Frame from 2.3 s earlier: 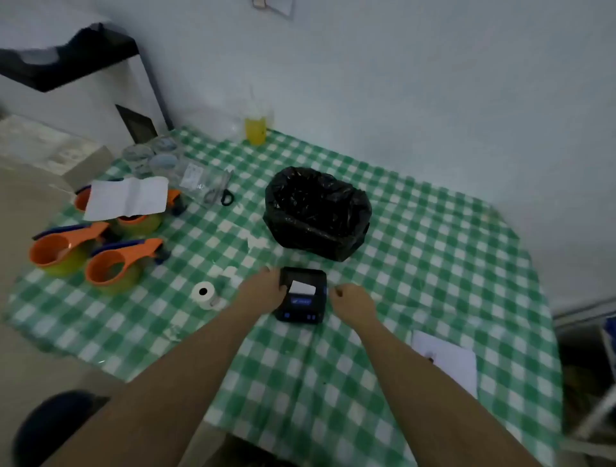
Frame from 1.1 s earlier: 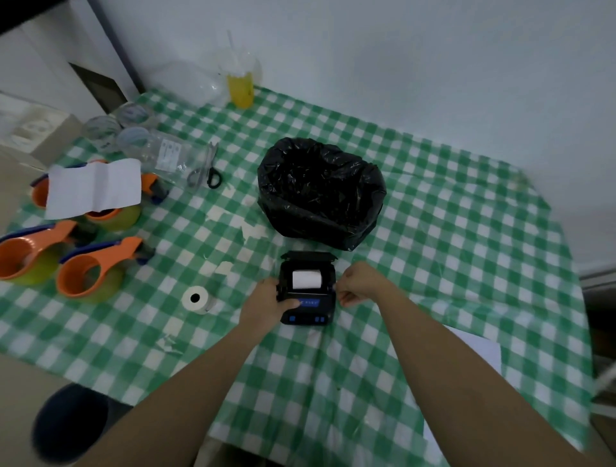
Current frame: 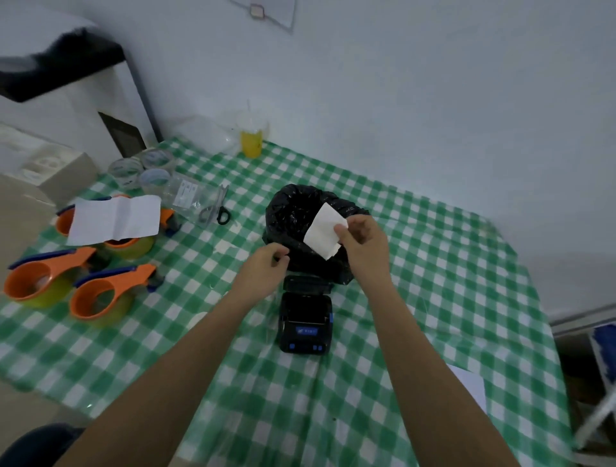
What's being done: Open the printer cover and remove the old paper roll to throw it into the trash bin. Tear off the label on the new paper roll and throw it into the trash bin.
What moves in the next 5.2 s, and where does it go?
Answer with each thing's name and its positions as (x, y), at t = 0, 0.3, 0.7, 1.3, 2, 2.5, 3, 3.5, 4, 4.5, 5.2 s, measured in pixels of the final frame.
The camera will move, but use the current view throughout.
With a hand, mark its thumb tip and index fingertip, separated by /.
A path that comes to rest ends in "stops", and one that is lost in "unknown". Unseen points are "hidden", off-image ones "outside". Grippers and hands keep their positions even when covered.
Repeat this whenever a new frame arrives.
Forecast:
small used paper roll: (326, 231) (322, 218) (314, 226) stops
full white paper roll: hidden hidden hidden (210, 317) (295, 294) (303, 290) (304, 293) (306, 297) (303, 296) (301, 295) (303, 282)
red-bordered sticker label: hidden hidden hidden hidden (297, 291) (304, 287) (304, 290) (307, 293) (304, 291) (303, 291) (309, 275)
left hand: (287, 254)/(288, 248) (276, 243)/(279, 238) (233, 306)/(221, 286) (211, 324)/(210, 302) (286, 279)/(290, 273) (298, 272)/(295, 282) (303, 272)/(297, 280) (304, 274)/(300, 286) (301, 270)/(297, 286) (300, 268)/(293, 285) (303, 251)/(289, 276)
right hand: (338, 225)/(342, 224) (323, 224)/(329, 213) (290, 281)/(285, 272) (268, 311)/(263, 306) (300, 292)/(295, 281) (309, 283)/(305, 277) (311, 281)/(306, 277) (316, 283)/(313, 284) (315, 282)/(310, 282) (314, 281)/(308, 283) (315, 282)/(315, 278)

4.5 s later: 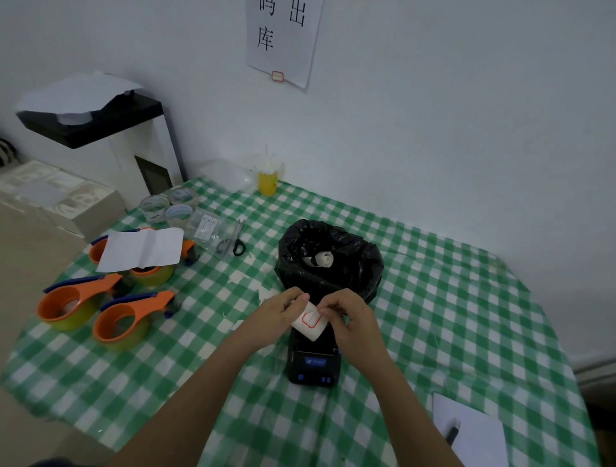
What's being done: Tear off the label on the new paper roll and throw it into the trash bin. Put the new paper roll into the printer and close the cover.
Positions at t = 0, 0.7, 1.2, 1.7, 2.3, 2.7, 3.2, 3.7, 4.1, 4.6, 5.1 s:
full white paper roll: (310, 322) (313, 309) (313, 309) (312, 309) (312, 309) (316, 309) (316, 303) (306, 297) (305, 294) (320, 317) (318, 328)
red-bordered sticker label: (312, 318) (318, 302) (321, 298) (319, 297) (320, 295) (326, 294) (335, 288) (336, 264) (320, 269) stops
left hand: (309, 296)/(303, 312) (312, 279)/(300, 303) (314, 275)/(303, 300) (310, 274)/(297, 301) (312, 275)/(300, 302) (314, 276)/(306, 302) (311, 274)/(301, 298) (300, 272)/(297, 293) (299, 270)/(297, 290) (313, 285)/(319, 308) (314, 335)/(318, 306)
right hand: (323, 309)/(317, 310) (323, 308)/(323, 305) (325, 308)/(326, 305) (328, 304)/(325, 303) (326, 301)/(321, 298) (330, 297)/(324, 294) (346, 289)/(338, 288) (338, 264)/(340, 265) (343, 260)/(341, 256) (321, 325)/(323, 310) (323, 334)/(323, 321)

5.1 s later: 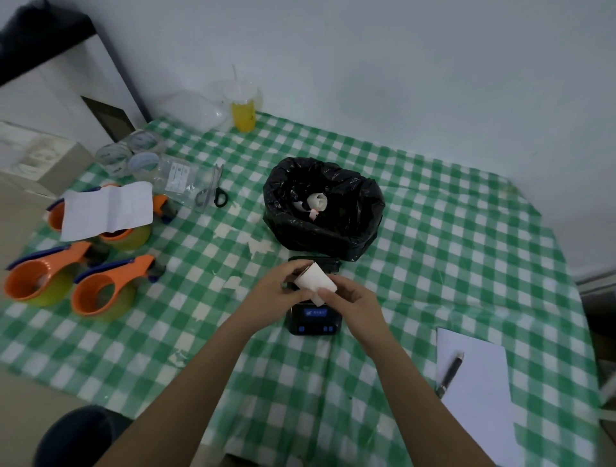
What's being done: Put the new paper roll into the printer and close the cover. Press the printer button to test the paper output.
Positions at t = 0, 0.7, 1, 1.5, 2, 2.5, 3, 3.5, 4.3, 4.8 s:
full white paper roll: (315, 283) (312, 289) (311, 289) (310, 289) (312, 289) (314, 291) (310, 300) (310, 299) (315, 299) (315, 299)
left hand: (311, 291)/(312, 259) (282, 287)/(286, 275) (284, 285)/(290, 274) (285, 288)/(291, 277) (284, 276)/(288, 255) (291, 280)/(302, 265) (295, 309)/(302, 289) (297, 312)/(302, 283) (297, 298)/(302, 283) (299, 326)/(293, 298)
right hand: (321, 290)/(319, 275) (320, 293)/(316, 274) (325, 299)/(320, 292) (320, 305)/(318, 303) (320, 298)/(320, 304) (325, 297)/(324, 303) (328, 307)/(324, 302) (321, 295)/(323, 301) (339, 301)/(327, 288) (343, 324)/(341, 305)

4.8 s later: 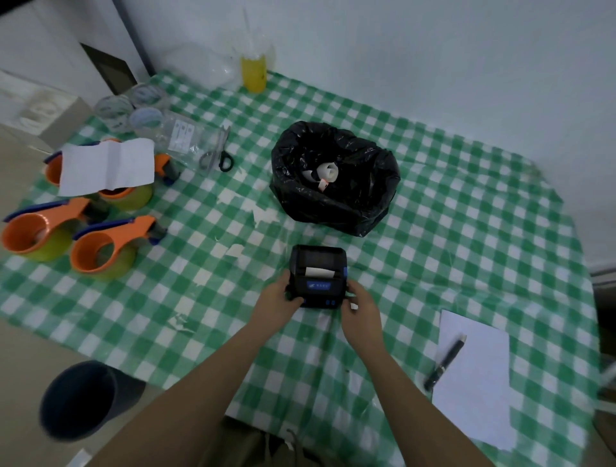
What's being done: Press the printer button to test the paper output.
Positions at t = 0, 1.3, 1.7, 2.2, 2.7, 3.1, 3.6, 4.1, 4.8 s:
left hand: (301, 298)/(297, 270) (302, 297)/(299, 273) (301, 298)/(298, 275) (301, 298)/(297, 275) (301, 299)/(297, 276) (301, 298)/(297, 277) (302, 299)/(300, 274) (302, 299)/(298, 275) (287, 303)/(288, 280)
right hand: (347, 300)/(346, 280) (350, 304)/(350, 278) (350, 304)/(349, 277) (351, 305)/(350, 278) (351, 306)/(349, 278) (351, 305)/(350, 278) (340, 306)/(345, 295) stops

